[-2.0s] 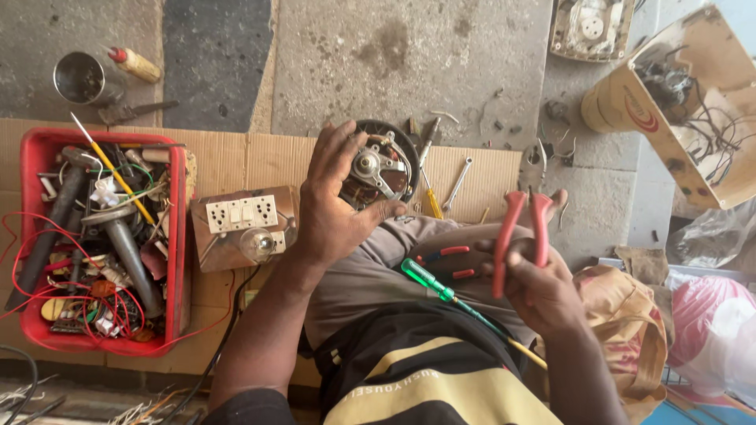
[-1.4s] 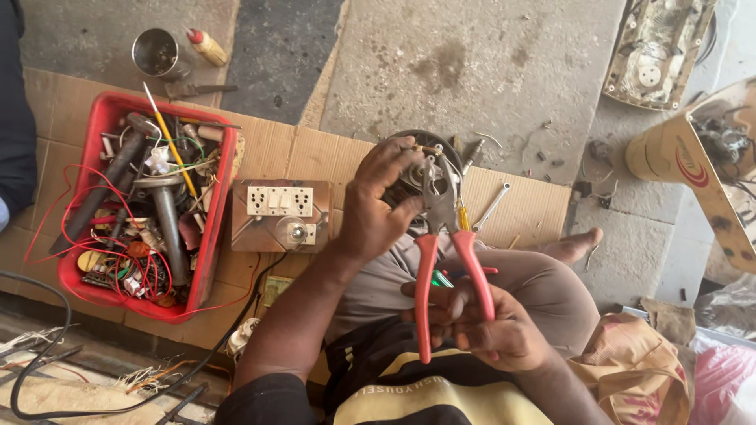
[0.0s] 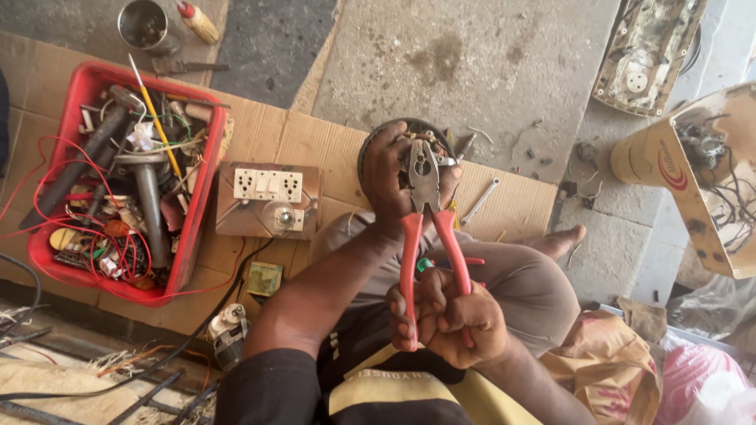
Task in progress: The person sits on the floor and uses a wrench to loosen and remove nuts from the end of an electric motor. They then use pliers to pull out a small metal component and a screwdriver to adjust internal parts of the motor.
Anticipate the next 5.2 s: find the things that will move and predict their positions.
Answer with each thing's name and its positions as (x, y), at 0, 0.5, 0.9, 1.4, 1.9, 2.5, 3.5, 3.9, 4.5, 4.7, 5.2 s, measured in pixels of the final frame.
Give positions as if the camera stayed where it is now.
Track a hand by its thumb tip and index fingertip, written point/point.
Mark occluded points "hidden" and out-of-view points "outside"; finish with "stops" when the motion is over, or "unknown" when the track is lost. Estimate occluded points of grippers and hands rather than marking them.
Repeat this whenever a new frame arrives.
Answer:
red-handled combination pliers: (426, 218) (432, 212) (412, 212) (418, 224) (438, 213) (548, 214) (532, 214) stops
round electric motor: (408, 159) (416, 157) (418, 161) (416, 165) (417, 160) (420, 163) (421, 164) (420, 167) (424, 179) stops
green screwdriver handle: (424, 264) (424, 264) (424, 264) (424, 264) (424, 264) (424, 264) (462, 250) (546, 225) outside outside outside
yellow and green screwdriver shaft: (516, 355) (516, 355) (516, 355) (516, 355) (516, 355) (516, 355) (504, 341) (530, 318) (539, 126) (501, 67) (475, 47)
left hand: (455, 168)/(412, 140) (436, 158)/(406, 128) (453, 155)/(409, 137) (441, 165)/(405, 140) (434, 173)/(413, 138) (439, 185)/(418, 153) (417, 177)/(424, 159) (431, 170)/(427, 146) (482, 166)/(505, 124) (472, 131)/(492, 97) (459, 123)/(486, 85)
right hand: (449, 329)/(443, 308) (454, 309)/(421, 264) (413, 308)/(371, 266) (433, 323)/(385, 285) (483, 303)/(427, 286) (549, 261)/(547, 233) (450, 297)/(447, 278) (523, 280)/(517, 259) (693, 64)/(681, 39) (601, 17)/outside (512, 27)/(541, 3)

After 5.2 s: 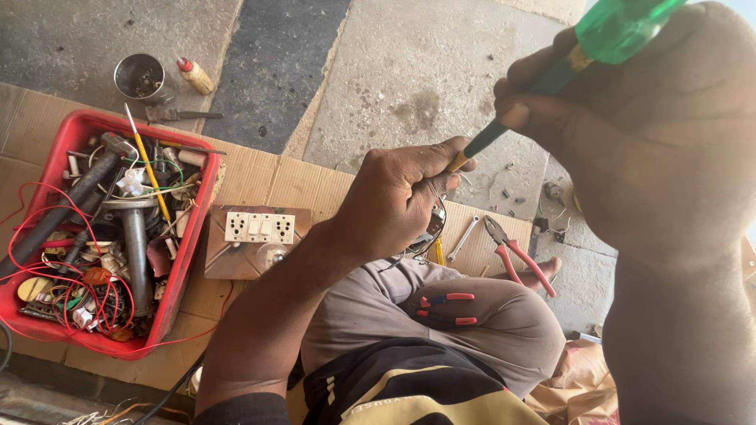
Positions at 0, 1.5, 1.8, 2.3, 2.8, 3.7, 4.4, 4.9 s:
green screwdriver handle: (626, 24) (152, 172) (353, 191) (412, 192) (389, 167) outside outside (581, 6)
yellow and green screwdriver shaft: (490, 136) (573, 281) (595, 264) (591, 245) (516, 243) (512, 141) (482, 131) (464, 136)
left hand: (449, 174)/(472, 143) (171, 119)/(166, 107) (335, 195)/(334, 183) (405, 181)/(382, 161) (391, 170)/(356, 125) (463, 197)/(464, 171) (449, 188)/(451, 172) (460, 193)/(437, 168)
right hand: (503, 109)/(524, 94) (526, 264)/(515, 236) (647, 290)/(643, 269) (688, 267)/(668, 261) (603, 309)/(631, 295) (499, 146)/(497, 132) (467, 135)/(469, 109) (459, 145)/(470, 93)

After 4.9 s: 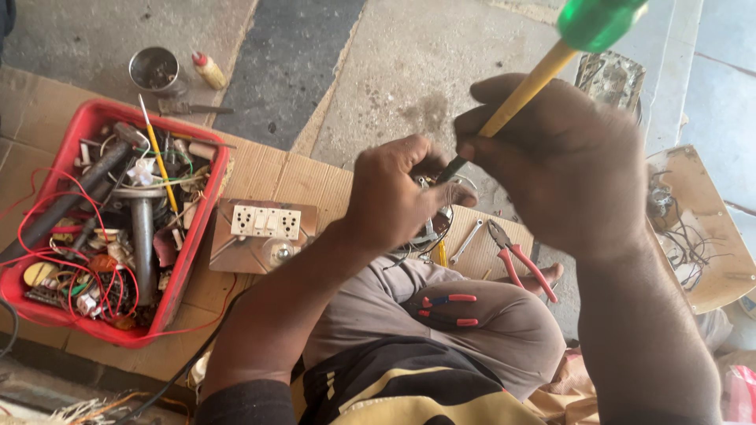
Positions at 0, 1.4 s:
left hand: (469, 194)/(448, 169) (426, 211)/(431, 183)

